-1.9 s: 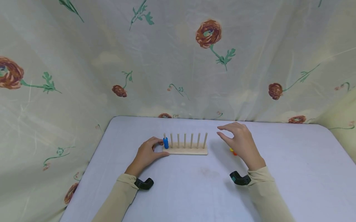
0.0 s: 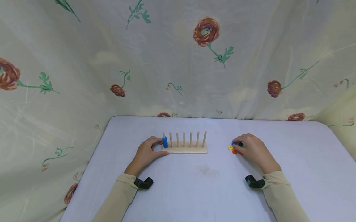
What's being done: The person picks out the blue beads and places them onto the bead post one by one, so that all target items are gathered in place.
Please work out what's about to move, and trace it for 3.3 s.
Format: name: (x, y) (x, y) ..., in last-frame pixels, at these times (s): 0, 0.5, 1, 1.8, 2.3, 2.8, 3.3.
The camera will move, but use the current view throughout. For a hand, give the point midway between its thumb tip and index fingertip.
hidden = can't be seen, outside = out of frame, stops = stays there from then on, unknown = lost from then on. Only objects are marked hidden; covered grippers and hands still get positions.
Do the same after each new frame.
blue bead: (233, 144) (232, 141) (232, 141) (221, 133) (204, 128) (185, 129) (170, 131)
right hand: (233, 143) (232, 141) (231, 140) (220, 133) (205, 129) (188, 129) (174, 130)

